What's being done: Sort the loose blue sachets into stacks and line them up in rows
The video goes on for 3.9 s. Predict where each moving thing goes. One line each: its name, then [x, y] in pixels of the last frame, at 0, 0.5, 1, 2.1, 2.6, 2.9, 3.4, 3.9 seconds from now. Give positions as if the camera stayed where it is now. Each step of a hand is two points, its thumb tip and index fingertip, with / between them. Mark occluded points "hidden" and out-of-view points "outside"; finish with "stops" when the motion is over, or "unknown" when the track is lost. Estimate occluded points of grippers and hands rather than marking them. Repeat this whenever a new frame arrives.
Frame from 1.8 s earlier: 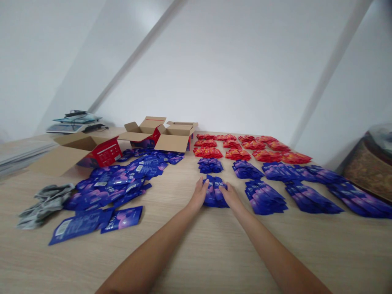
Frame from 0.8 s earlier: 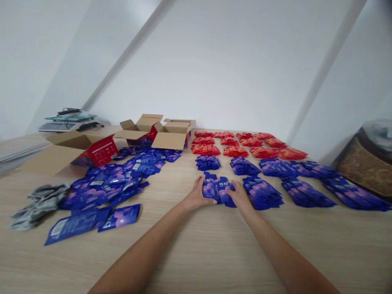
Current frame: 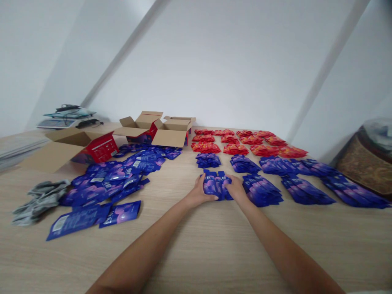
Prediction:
stack of blue sachets: [217, 185] [215, 184] [212, 184] [208, 184] [207, 184] [211, 184] stops
left hand: [218, 200]/[205, 174] [216, 196]/[202, 173] [210, 180]/[204, 172] [196, 175]/[195, 171] [194, 172]/[195, 170] [202, 171]/[204, 169] [210, 176]/[210, 166] [205, 178]/[205, 166]
right hand: [227, 184]/[224, 176] [223, 181]/[221, 174] [221, 181]/[219, 174] [222, 183]/[221, 176] [222, 183]/[221, 176] [218, 183]/[218, 176] [225, 178]/[218, 176] [221, 180]/[222, 184]

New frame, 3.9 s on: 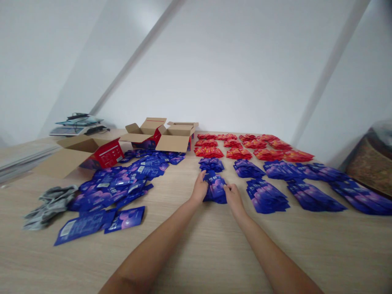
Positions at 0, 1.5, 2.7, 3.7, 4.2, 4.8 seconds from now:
stack of blue sachets: [215, 189] [211, 188] [208, 188] stops
blue sachet: hidden hidden hidden [190, 180] [185, 171] [211, 181]
left hand: [208, 183]/[209, 171] [200, 175]/[202, 174] [196, 171]/[201, 171] [195, 183]/[189, 182] [185, 169]/[187, 170] [205, 169]/[208, 170]
right hand: [225, 184]/[226, 189] [222, 187]/[221, 180] [223, 185]/[221, 179] [223, 186]/[221, 180] [226, 184]/[225, 177] [216, 181]/[215, 185]

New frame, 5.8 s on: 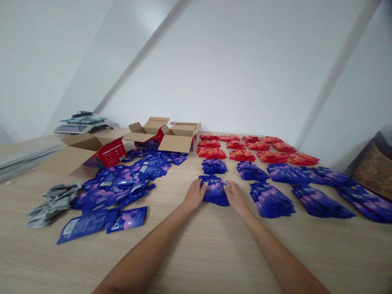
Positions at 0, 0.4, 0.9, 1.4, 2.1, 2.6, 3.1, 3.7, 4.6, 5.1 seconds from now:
blue sachet: hidden hidden hidden hidden hidden hidden hidden [169, 170] [222, 207] [230, 199]
left hand: [206, 184]/[203, 180] [214, 202]/[207, 181] [217, 203]/[210, 181] [217, 204]/[211, 182] [213, 194]/[208, 178] [167, 166]/[156, 159] [175, 186]/[167, 174] [175, 171]/[179, 169] [222, 198]/[218, 222] [231, 215]/[225, 227]
right hand: [226, 186]/[225, 182] [219, 209]/[219, 182] [221, 204]/[218, 184] [222, 204]/[218, 186] [222, 202]/[221, 182] [229, 192]/[226, 182] [230, 191]/[226, 182] [232, 189]/[227, 181] [222, 194]/[223, 203] [229, 188]/[227, 190]

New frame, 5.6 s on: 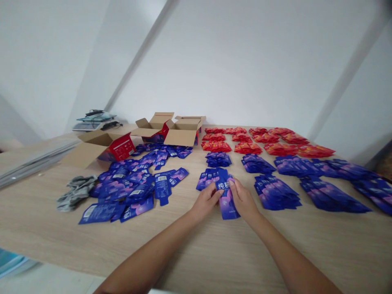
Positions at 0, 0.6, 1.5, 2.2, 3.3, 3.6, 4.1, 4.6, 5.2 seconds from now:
blue sachet: [227, 200] [238, 222] [241, 226] [240, 219] [220, 224] [227, 230] stops
blue sachet: [178, 176] [179, 172] [217, 200] [218, 221] [211, 228] stops
blue sachet: [162, 187] [162, 187] [162, 187] [162, 187] [162, 187] [162, 187] [162, 188] [196, 185] [220, 194]
left hand: [225, 191]/[223, 196] [191, 173]/[191, 177] [210, 201]/[222, 200] [218, 212]/[214, 216] [215, 223]/[218, 211] [223, 238]/[220, 211] [171, 189]/[167, 178] [186, 191]/[193, 185] [211, 185]/[205, 185]
right hand: [231, 183]/[226, 184] [239, 201]/[236, 201] [228, 192]/[219, 193] [243, 216]/[238, 210] [215, 240]/[215, 214] [212, 250]/[217, 213] [209, 236]/[203, 215] [217, 212]/[213, 193] [229, 195]/[228, 197]

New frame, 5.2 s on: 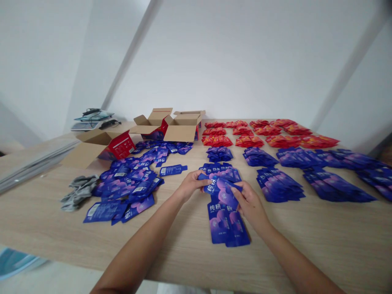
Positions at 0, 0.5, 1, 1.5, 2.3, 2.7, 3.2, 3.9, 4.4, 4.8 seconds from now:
blue sachet: [222, 190] [218, 201] [226, 216] [224, 229] [224, 229] [224, 229] [224, 229] hidden hidden hidden
blue sachet: [173, 170] [173, 170] [173, 170] [174, 171] [223, 194] [224, 183] [231, 194] [224, 218] stops
blue sachet: hidden hidden hidden hidden hidden hidden hidden [160, 163] [183, 171] [171, 167]
left hand: [212, 181]/[206, 180] [220, 186]/[214, 200] [219, 196]/[209, 212] [173, 176]/[176, 169] [221, 187]/[218, 193] [224, 193]/[223, 193] [233, 214]/[228, 204] [163, 165]/[162, 165] [181, 171]/[173, 168] [174, 167]/[170, 167]
right hand: [231, 190]/[230, 191] [225, 195]/[226, 200] [224, 197]/[225, 183] [219, 207]/[217, 191] [224, 196]/[223, 208] [225, 195]/[224, 191] [233, 189]/[234, 184] [221, 210]/[223, 191] [225, 200]/[221, 199] [228, 196]/[223, 191]

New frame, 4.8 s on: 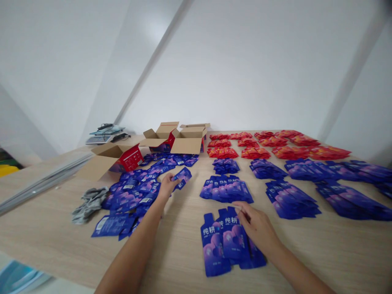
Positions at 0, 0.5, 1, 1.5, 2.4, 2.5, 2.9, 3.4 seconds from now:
blue sachet: [180, 179] [231, 229] [233, 211] [234, 230] [236, 238] stops
blue sachet: hidden hidden hidden hidden [181, 183] [195, 199] [232, 210] [228, 208]
left hand: [182, 179]/[178, 179] [226, 222]/[218, 218] [237, 219]/[230, 227] [180, 189]/[174, 185] [180, 183]/[182, 184] [198, 190]/[196, 197] [234, 207]/[228, 205] [220, 196]/[214, 196]
right hand: [238, 211]/[232, 205] [229, 223]/[228, 228] [239, 206]/[236, 209] [234, 217]/[226, 214] [239, 211]/[231, 205] [236, 211]/[231, 200] [243, 204]/[246, 212] [243, 203]/[241, 205]

